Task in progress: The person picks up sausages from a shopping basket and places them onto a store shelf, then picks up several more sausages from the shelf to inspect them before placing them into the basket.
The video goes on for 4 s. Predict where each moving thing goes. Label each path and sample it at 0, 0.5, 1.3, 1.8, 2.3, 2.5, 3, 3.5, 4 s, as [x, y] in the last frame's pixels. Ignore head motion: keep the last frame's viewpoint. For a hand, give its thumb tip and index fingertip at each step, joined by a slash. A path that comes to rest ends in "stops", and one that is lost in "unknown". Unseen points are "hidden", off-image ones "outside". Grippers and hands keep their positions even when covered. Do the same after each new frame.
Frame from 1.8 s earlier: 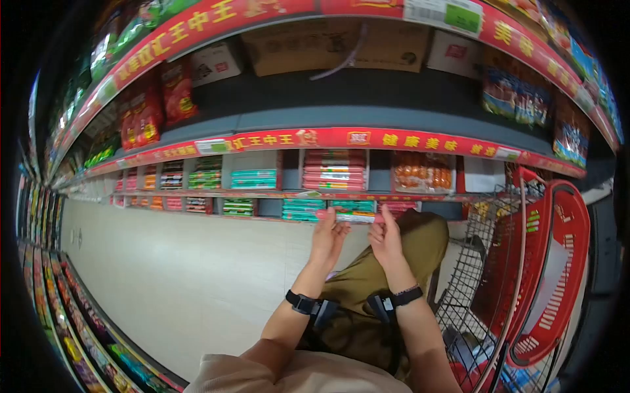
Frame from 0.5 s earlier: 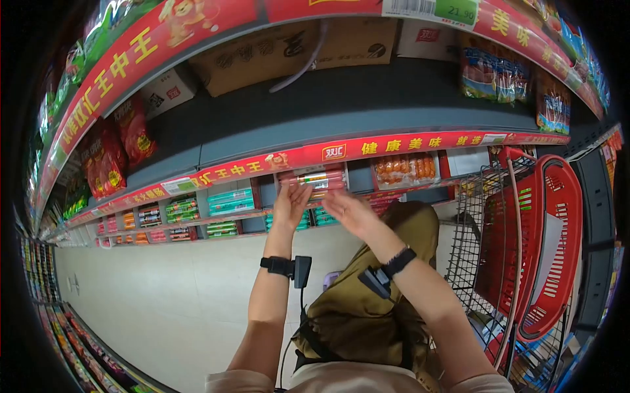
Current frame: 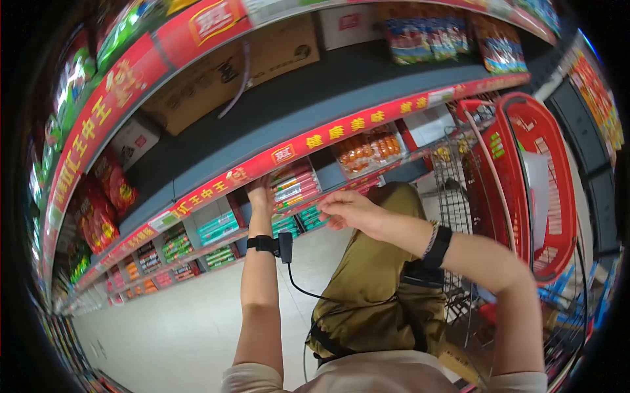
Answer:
pink sausage stick: hidden hidden hidden [548, 178] [439, 186] [334, 205] [336, 250] [317, 235] [312, 222]
pink sausage stick: hidden hidden hidden [554, 182] [466, 217] [346, 234] [355, 261] [387, 267] [355, 256]
left hand: [262, 172]/[263, 167] [274, 175]/[273, 166] [529, 240]/[532, 212] [537, 226]/[539, 213] [385, 205]/[426, 188] [300, 236]/[314, 220] [312, 252]/[321, 253] [307, 238]/[315, 231] [276, 233]/[283, 231]
right hand: [325, 203]/[318, 205] [546, 146]/[537, 149] [501, 209]/[501, 204] [551, 178]/[553, 183] [483, 154]/[472, 157] [363, 178]/[356, 180] [344, 214]/[349, 219] [368, 235]/[362, 234] [345, 206]/[348, 215]

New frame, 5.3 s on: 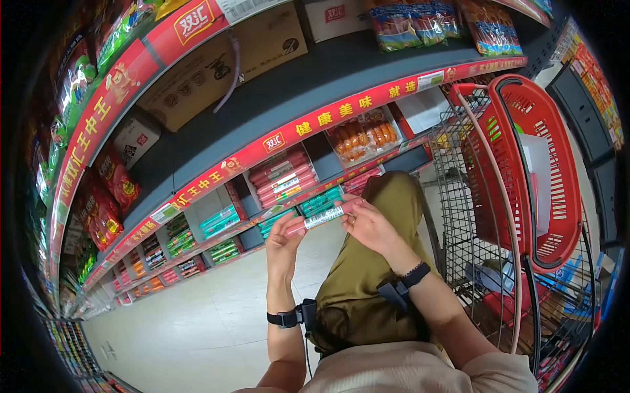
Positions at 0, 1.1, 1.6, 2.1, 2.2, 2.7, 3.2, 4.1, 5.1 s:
pink sausage stick: [321, 217] [310, 223] [308, 197] [303, 201] [305, 199] [307, 201] [312, 203] [283, 191] hidden
left hand: [303, 230]/[298, 216] [312, 221]/[324, 220] [290, 205]/[291, 198] [290, 204]/[287, 192] [289, 205]/[287, 192] [293, 207]/[290, 199] [292, 207]/[293, 200] [257, 197]/[260, 200] [296, 169]/[287, 166]
right hand: [356, 206]/[347, 197] [341, 199]/[335, 199] [340, 191]/[336, 201] [338, 192]/[331, 195] [337, 193]/[330, 192] [337, 201]/[332, 188] [335, 202]/[333, 192] [333, 204]/[325, 188] [337, 199]/[327, 192]

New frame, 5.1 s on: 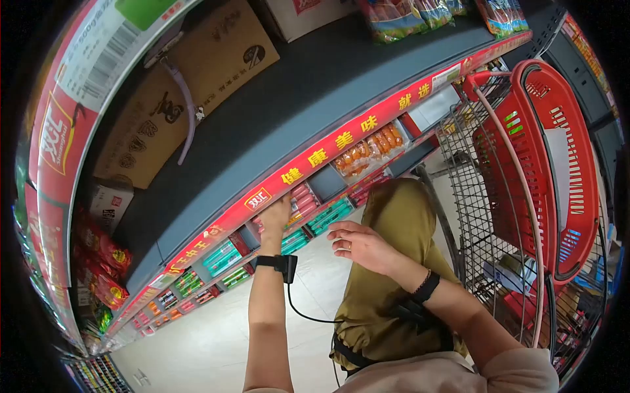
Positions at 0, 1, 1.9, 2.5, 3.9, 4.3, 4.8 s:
left hand: [292, 193]/[281, 189] [276, 184]/[264, 177] [296, 201]/[278, 182] [288, 183]/[270, 172] [309, 213]/[273, 179] [305, 206]/[276, 180] [305, 206]/[276, 181]
right hand: [345, 235]/[332, 228] [343, 234]/[331, 229] [346, 235]/[334, 230] [344, 235]/[332, 231] [348, 236]/[335, 232] [353, 240]/[341, 236] [358, 242]/[345, 238]

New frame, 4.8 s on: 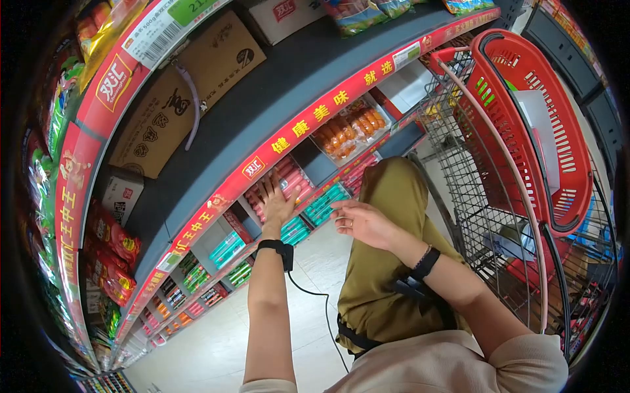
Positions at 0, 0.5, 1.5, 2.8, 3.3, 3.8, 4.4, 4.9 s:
left hand: [300, 189]/[273, 170] [297, 185]/[271, 171] [296, 184]/[269, 179] [281, 179]/[268, 181] [280, 186]/[272, 188] [296, 208]/[279, 187] [285, 190]/[279, 180] [292, 187]/[268, 176]
right hand: [347, 209]/[335, 207] [344, 207]/[333, 205] [341, 209]/[329, 206] [335, 208]/[322, 204] [333, 207]/[321, 206] [333, 207]/[321, 207] [339, 210]/[328, 207] [349, 213]/[336, 209]

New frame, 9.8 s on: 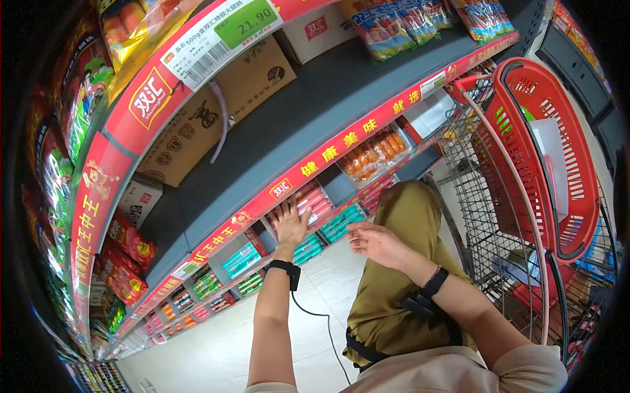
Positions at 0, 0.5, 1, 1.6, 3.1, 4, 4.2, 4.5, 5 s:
pink sausage stick: hidden hidden hidden hidden hidden [534, 188] [538, 187] [536, 183] [556, 158]
left hand: [310, 209]/[291, 192] [305, 200]/[286, 187] [297, 192]/[283, 191] [307, 204]/[288, 192] [298, 205]/[285, 202] [564, 206]/[564, 194] [566, 205]/[566, 193] [566, 203]/[566, 192] [529, 192]/[519, 164]
right hand: [362, 231]/[350, 228] [361, 233]/[349, 230] [356, 228]/[346, 227] [361, 231]/[351, 228] [504, 190]/[507, 178] [534, 182]/[534, 171] [537, 182]/[539, 167] [536, 183]/[538, 175] [566, 161]/[556, 150]

